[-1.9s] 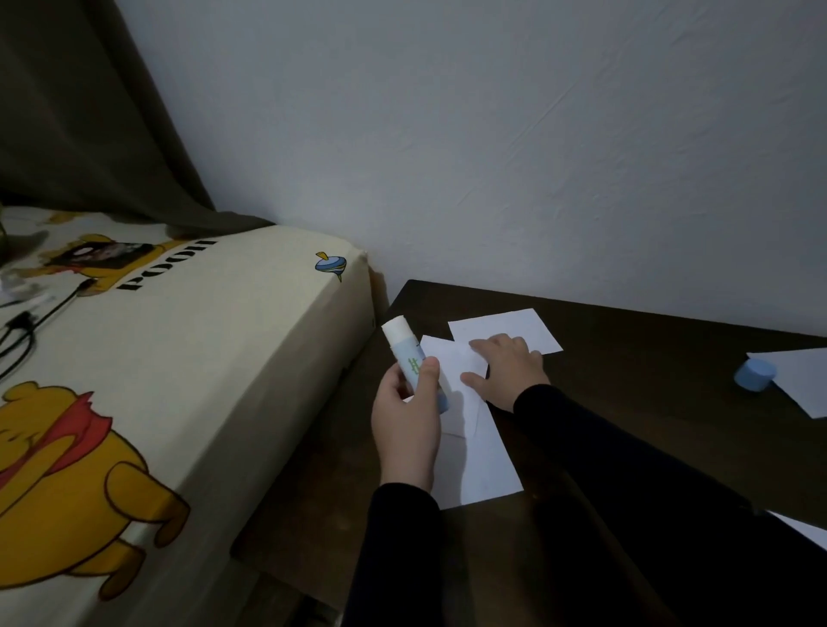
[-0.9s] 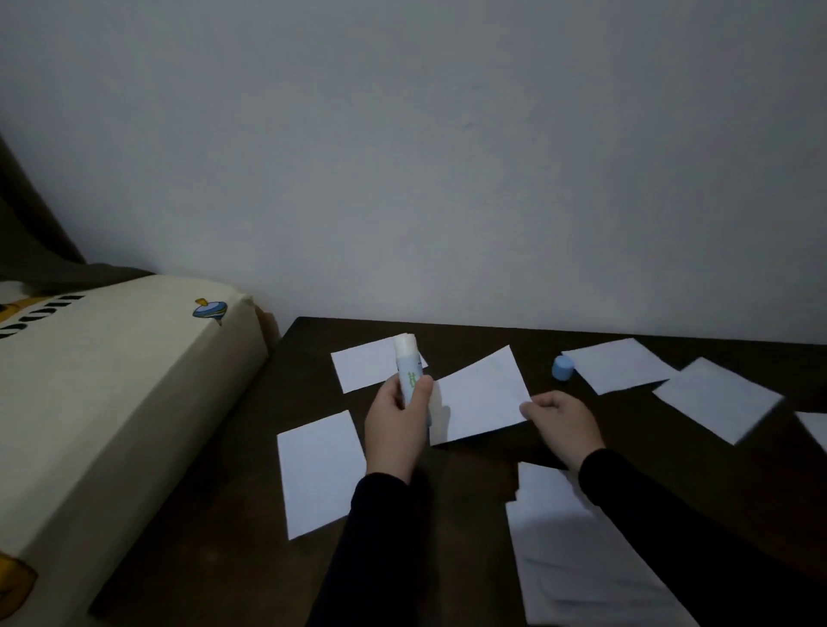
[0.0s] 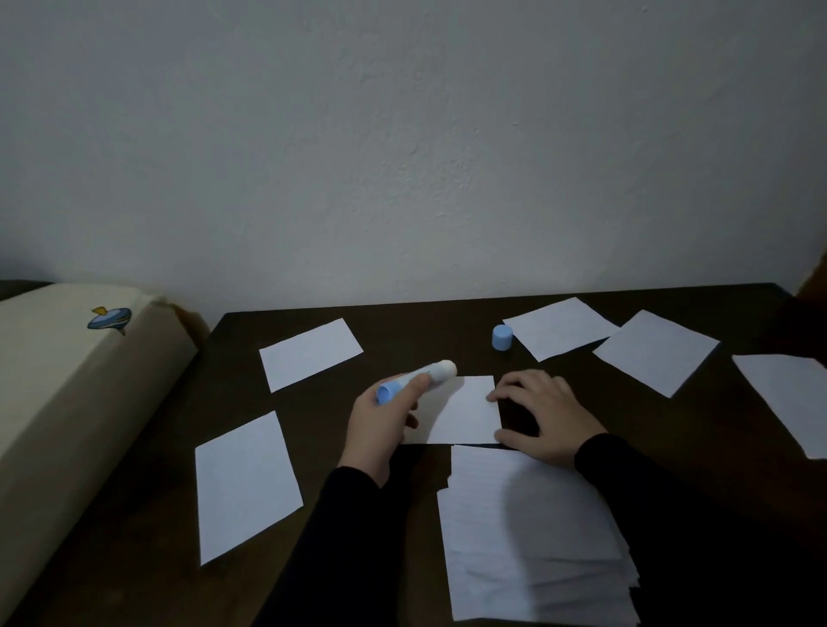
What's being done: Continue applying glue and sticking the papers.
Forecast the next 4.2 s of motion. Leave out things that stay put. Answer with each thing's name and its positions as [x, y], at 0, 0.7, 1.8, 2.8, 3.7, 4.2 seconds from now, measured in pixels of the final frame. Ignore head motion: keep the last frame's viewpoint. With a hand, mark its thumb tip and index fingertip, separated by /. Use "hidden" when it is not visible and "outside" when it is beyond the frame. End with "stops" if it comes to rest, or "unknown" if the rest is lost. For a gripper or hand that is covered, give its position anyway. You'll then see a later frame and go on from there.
white and blue glue stick: [416, 381] [471, 393] [395, 394] [479, 347] [366, 343] [370, 369]
left hand: [424, 369]/[412, 374] [486, 399]/[483, 387] [407, 409]/[402, 386] [488, 367]/[482, 347] [383, 358]/[366, 338] [395, 375]/[361, 351]
right hand: [491, 429]/[483, 394] [494, 423]/[482, 394] [492, 426]/[481, 396] [490, 412]/[484, 381] [490, 412]/[478, 377] [497, 417]/[476, 384]

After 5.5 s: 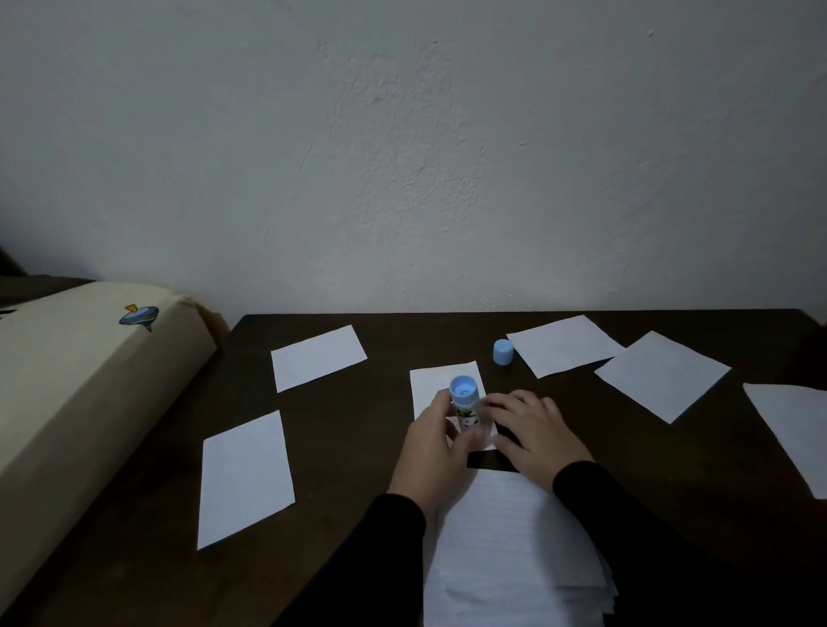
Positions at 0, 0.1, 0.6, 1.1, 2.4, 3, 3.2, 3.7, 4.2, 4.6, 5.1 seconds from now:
white and blue glue stick: [467, 406] [478, 409] [436, 406] [389, 370] [384, 333] [378, 385] [372, 387] stops
white paper piece: [445, 398] [445, 398] [445, 398] [445, 398] [451, 401] [445, 413] [441, 415] [457, 415] [476, 421] stops
left hand: [481, 425]/[479, 406] [486, 428]/[488, 404] [444, 426]/[448, 401] [410, 379]/[386, 358] [398, 337]/[377, 299] [390, 387]/[375, 377] [387, 389]/[376, 380] [426, 398]/[420, 394] [456, 441]/[428, 409] [460, 437]/[428, 386] [458, 437]/[432, 411]
right hand: [490, 427]/[473, 405] [490, 427]/[475, 408] [490, 429]/[470, 403] [483, 415]/[469, 394] [473, 397]/[472, 369] [474, 405]/[498, 394] [463, 414]/[470, 380] [466, 421]/[485, 401] [517, 415]/[523, 390] [541, 366]/[550, 345] [541, 369]/[558, 353]

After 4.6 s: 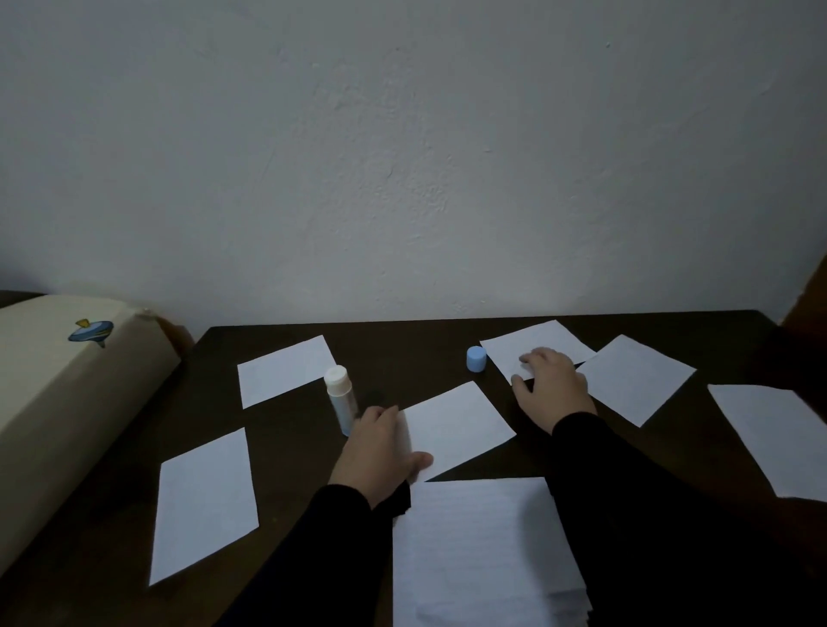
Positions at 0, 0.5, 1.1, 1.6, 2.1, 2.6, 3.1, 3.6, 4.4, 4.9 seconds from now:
white paper piece: [452, 429] [453, 430] [455, 427] [445, 418] [435, 449] [431, 452] hidden hidden hidden hidden
white paper piece: [535, 348] [542, 358] [530, 373] [488, 367] [440, 400] [447, 408] [444, 416] stops
left hand: [432, 449]/[400, 397] [430, 449]/[403, 423] [431, 451]/[401, 419] [423, 425]/[399, 392] [410, 406]/[414, 405] [404, 407]/[407, 406] [401, 418]/[396, 407] [405, 416]/[402, 412] [435, 420]/[417, 388] [417, 437]/[400, 399]
right hand: [513, 373]/[522, 351] [514, 376]/[530, 359] [505, 387]/[514, 377] [487, 385]/[492, 371] [443, 415]/[463, 380] [496, 397]/[503, 370] [486, 400]/[491, 378] [484, 398]/[491, 376] [443, 415]/[436, 385] [460, 426]/[478, 389]

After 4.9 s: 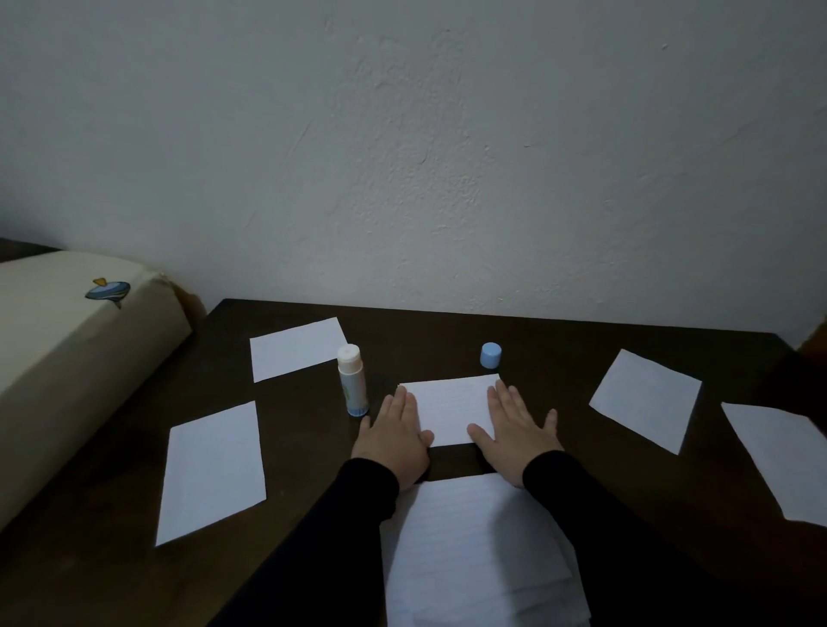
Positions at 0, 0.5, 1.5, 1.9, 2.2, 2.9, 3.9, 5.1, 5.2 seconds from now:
white and blue glue stick: [353, 380] [354, 381] [352, 371] [325, 390] [335, 418] [291, 417] [232, 390] [330, 374] [337, 374]
white paper piece: [452, 410] [453, 409] [446, 398] [450, 437] [471, 498] stops
white paper piece: [297, 348] [297, 348] [297, 348] [297, 348] [297, 348] [297, 348] [285, 347] [387, 410] [390, 409]
left hand: [427, 427]/[412, 387] [375, 419]/[368, 420] [362, 373]/[339, 357] [333, 394]/[307, 373] [346, 431]/[321, 403] [296, 429]/[271, 406] [226, 384]/[214, 381] [333, 377]/[321, 368] [341, 379]/[328, 368]
right hand: [471, 420]/[490, 385] [476, 415]/[492, 386] [466, 399]/[474, 366] [469, 444]/[469, 409] [482, 505]/[488, 438] [398, 461]/[399, 431] [303, 372]/[315, 345] [431, 410]/[446, 382] [434, 411]/[455, 378]

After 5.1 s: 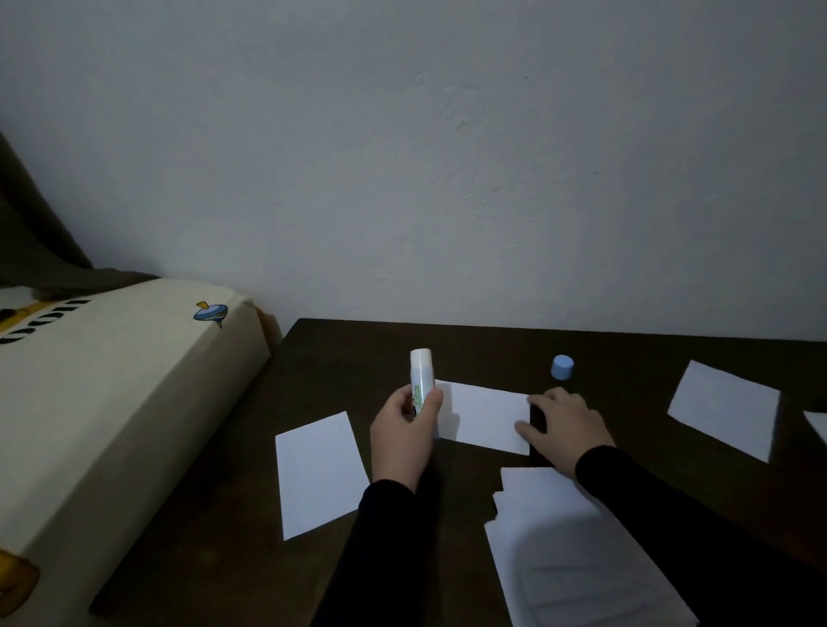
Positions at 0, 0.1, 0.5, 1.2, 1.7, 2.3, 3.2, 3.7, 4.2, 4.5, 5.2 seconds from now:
white and blue glue stick: [423, 385] [428, 385] [441, 383] [459, 384] [484, 402] [519, 405] [505, 407] [461, 396] [434, 375] [444, 379] [446, 378]
white paper piece: [482, 418] [485, 416] [493, 414] [513, 414] [528, 416] [523, 411] [523, 411] [523, 411] [523, 425] [519, 419] [511, 419]
left hand: [435, 387]/[416, 379] [441, 388]/[422, 379] [453, 386]/[431, 374] [470, 381]/[457, 374] [474, 379]/[485, 394] [535, 417]/[526, 386] [510, 423]/[509, 389] [468, 416]/[464, 384] [445, 391]/[429, 358] [457, 398]/[440, 363] [459, 397]/[440, 363]
right hand: [514, 419]/[524, 393] [517, 420]/[532, 389] [515, 422]/[519, 394] [531, 418]/[544, 385] [539, 442]/[536, 403] [541, 444]/[534, 402] [541, 447]/[536, 405] [540, 448]/[535, 408] [534, 446]/[535, 409] [523, 441]/[540, 407] [522, 419]/[539, 408]

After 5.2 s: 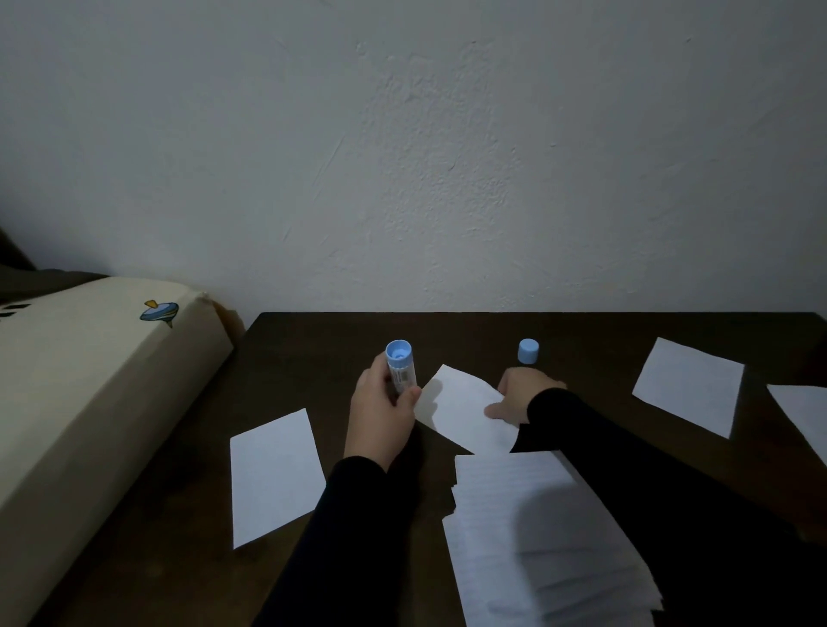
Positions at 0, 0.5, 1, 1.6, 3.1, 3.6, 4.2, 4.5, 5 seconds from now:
white and blue glue stick: [403, 370] [403, 367] [429, 381] [474, 407] [382, 370] [377, 366] [379, 366] [391, 363] [447, 381]
white paper piece: [468, 410] [463, 394] [456, 403] [445, 389] [447, 403] [449, 406] [448, 411] [458, 387] [473, 408]
left hand: [416, 388]/[398, 354] [418, 382]/[399, 348] [447, 397]/[436, 369] [481, 424]/[483, 396] [401, 383]/[376, 352] [395, 377]/[373, 349] [399, 374]/[377, 350] [412, 372]/[393, 347] [466, 394]/[456, 369]
right hand: [487, 406]/[505, 394] [491, 391]/[497, 399] [474, 408]/[484, 399] [477, 432]/[470, 400] [461, 407]/[465, 380] [444, 376]/[448, 357] [457, 382]/[470, 368] [494, 362]/[497, 357] [499, 396]/[514, 396]

